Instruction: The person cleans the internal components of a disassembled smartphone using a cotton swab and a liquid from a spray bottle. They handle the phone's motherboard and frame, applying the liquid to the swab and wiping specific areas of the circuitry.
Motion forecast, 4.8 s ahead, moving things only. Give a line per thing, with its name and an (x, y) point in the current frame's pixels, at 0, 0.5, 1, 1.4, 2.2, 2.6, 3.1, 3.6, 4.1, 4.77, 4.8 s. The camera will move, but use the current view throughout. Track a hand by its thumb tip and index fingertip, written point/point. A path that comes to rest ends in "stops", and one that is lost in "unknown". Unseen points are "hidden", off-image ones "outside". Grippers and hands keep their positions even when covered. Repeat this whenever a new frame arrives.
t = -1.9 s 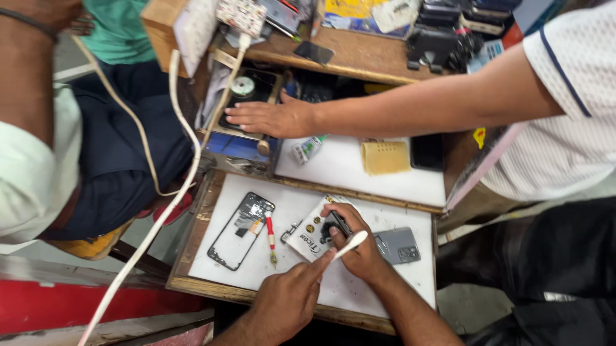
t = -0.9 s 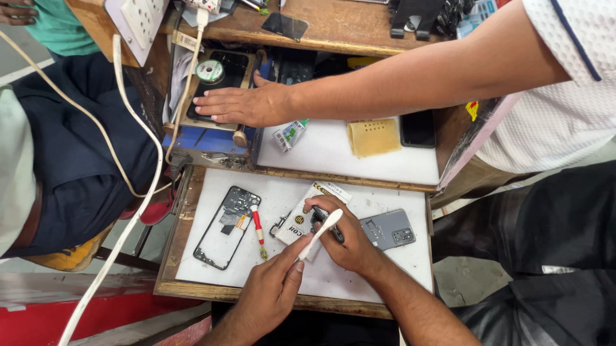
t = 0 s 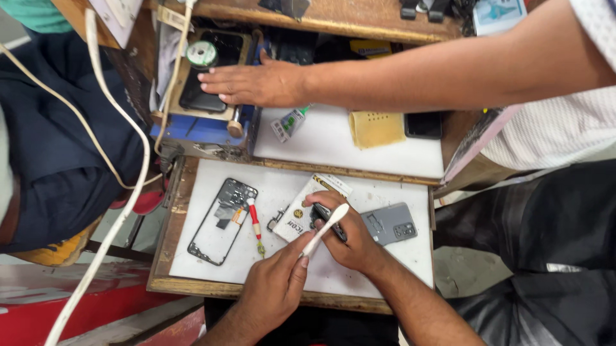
white toothbrush: (321, 234) (316, 232) (317, 234) (312, 238) (319, 227) (313, 225) (315, 233) (289, 188) (379, 207) stops
opened phone body with circuit board and orange flex cable: (329, 221) (331, 218) (331, 220) (329, 216) (330, 217) (328, 221) (330, 221) (329, 221) (339, 216) (322, 200) (323, 199)
small black phone speaker module: (275, 220) (275, 220) (275, 220) (275, 220) (275, 220) (275, 220) (275, 220) (275, 220) (275, 220) (296, 216) (295, 216)
left hand: (305, 261)/(310, 233) (303, 257)/(308, 229) (302, 261)/(306, 232) (297, 268)/(301, 238) (303, 258)/(307, 227) (294, 257)/(300, 226) (297, 264)/(305, 227) (275, 217)/(279, 188) (349, 141)/(352, 122) (300, 225)/(309, 213) (299, 225)/(308, 213)
right hand: (320, 222)/(311, 199) (327, 223)/(313, 193) (320, 221)/(312, 194) (322, 219)/(311, 193) (320, 219)/(310, 196) (321, 225)/(311, 199) (321, 224)/(311, 195) (321, 223)/(320, 198) (328, 218)/(342, 207) (313, 231)/(326, 222) (312, 232)/(324, 222)

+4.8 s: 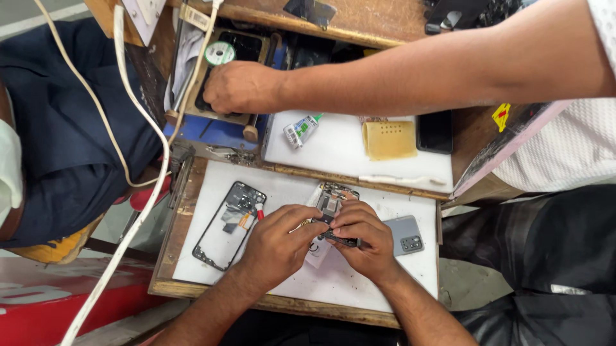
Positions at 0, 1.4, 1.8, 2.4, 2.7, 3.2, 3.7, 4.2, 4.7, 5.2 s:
opened phone body with circuit board and orange flex cable: (335, 210) (317, 229) (319, 226) stops
small black phone speaker module: (306, 224) (272, 254) (294, 271) (311, 288) (314, 267) stops
left hand: (312, 235)/(323, 225) (273, 263)/(266, 247) (296, 283)/(291, 265) (302, 287)/(301, 268) (304, 276)/(305, 256) (290, 273)/(298, 259) (288, 276)/(298, 260) (299, 269)/(299, 257) (294, 281)/(301, 260) (276, 249)/(266, 227)
right hand: (324, 242)/(337, 233) (309, 281)/(312, 270) (338, 270)/(337, 259) (325, 296)/(321, 293) (334, 276)/(336, 259) (325, 275)/(324, 265) (323, 274)/(325, 263) (322, 275)/(322, 263) (331, 277)/(318, 263) (312, 288)/(307, 263)

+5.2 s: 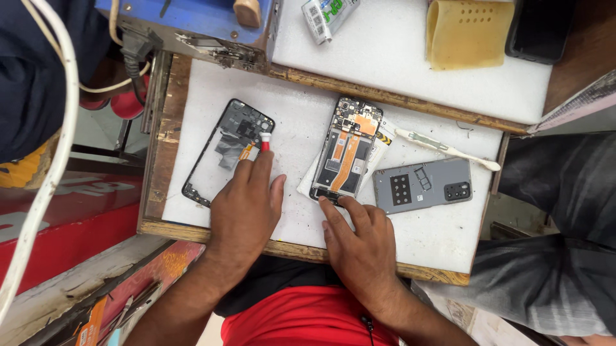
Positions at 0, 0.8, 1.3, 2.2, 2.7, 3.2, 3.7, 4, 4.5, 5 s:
red and white screwdriver: (265, 149) (181, 170) (356, 189) (322, 169) (290, 171) (294, 173) (330, 198) (325, 195) (316, 191) hidden
left hand: (283, 180)/(269, 151) (209, 172)/(145, 155) (366, 202)/(358, 164) (336, 181)/(308, 140) (307, 178)/(273, 141) (311, 180)/(276, 147) (326, 203)/(336, 199) (331, 196)/(333, 186) (325, 196)/(310, 180) (332, 202)/(333, 196)
right hand: (327, 227)/(323, 200) (320, 232)/(323, 197) (308, 252)/(326, 216) (308, 248)/(326, 208) (304, 247)/(322, 203) (305, 246)/(323, 203) (311, 249)/(326, 210) stops

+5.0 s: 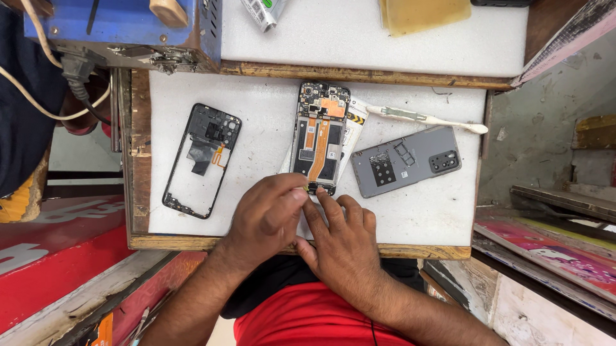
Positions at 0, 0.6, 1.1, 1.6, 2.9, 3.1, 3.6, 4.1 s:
left hand: (307, 197)/(298, 192) (307, 202)/(315, 188) (312, 205)/(323, 192) stops
right hand: (300, 243)/(308, 200) (297, 243)/(311, 202) (301, 247)/(310, 200) (296, 242)/(310, 198) (306, 245)/(311, 206) (305, 241)/(311, 204) (316, 236)/(315, 205) (382, 180)/(383, 168)

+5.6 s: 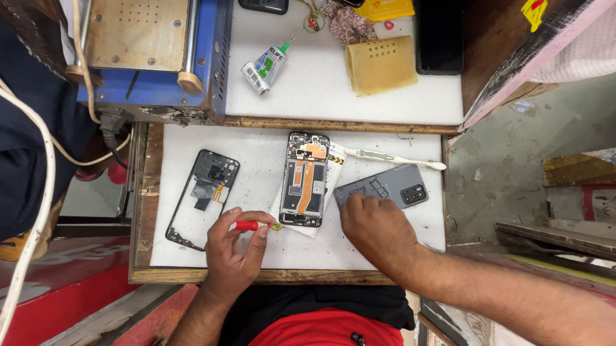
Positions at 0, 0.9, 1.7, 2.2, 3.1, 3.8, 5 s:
red and white screwdriver: (252, 226) (264, 235) (284, 240) (283, 240) (279, 218) hidden hidden
left hand: (264, 229)/(240, 207) (277, 240)/(248, 219) (301, 246)/(274, 223) (303, 247)/(270, 223) (297, 225)/(267, 209) (308, 225)/(304, 214) (304, 223)/(321, 205)
right hand: (364, 218)/(364, 217) (319, 244)/(318, 233) (316, 247)/(319, 241) (314, 247)/(319, 240) (304, 249)/(307, 223) (306, 257)/(308, 230) (306, 255)/(310, 229)

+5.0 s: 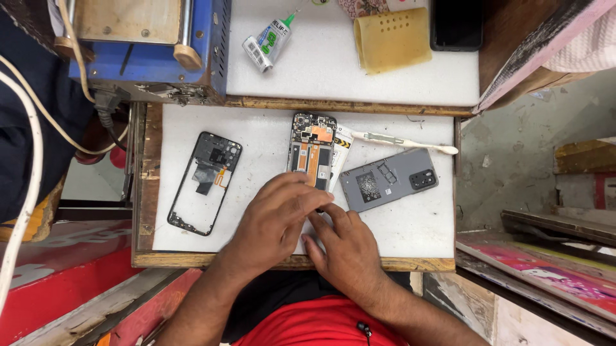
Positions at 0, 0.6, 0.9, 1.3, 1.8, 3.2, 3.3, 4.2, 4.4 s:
white toothbrush: (404, 142) (404, 142) (404, 142) (404, 142) (404, 142) (404, 142) (404, 142) (404, 142) (416, 152)
opened phone body with circuit board and orange flex cable: (311, 161) (311, 161) (311, 161) (311, 161) (311, 161) (308, 171) (311, 174) (324, 231) (326, 238)
red and white screwdriver: hidden hidden hidden hidden (307, 206) (174, 154) stops
small black phone speaker module: hidden hidden hidden hidden hidden hidden hidden (298, 262) (307, 280)
left hand: (308, 209)/(326, 191) (312, 213)/(325, 193) (311, 208)/(325, 193) (307, 212)/(321, 194) (316, 221)/(329, 209) (312, 226)/(295, 183) (327, 227)/(314, 180) (376, 154)/(375, 144) (378, 142)/(382, 138)
right hand: (309, 241)/(313, 215) (310, 241)/(314, 217) (310, 240)/(313, 216) (310, 240)/(312, 214) (312, 241)/(314, 213) (359, 222)/(356, 207) (378, 212)/(374, 198) (344, 222)/(346, 191) (342, 221)/(337, 193)

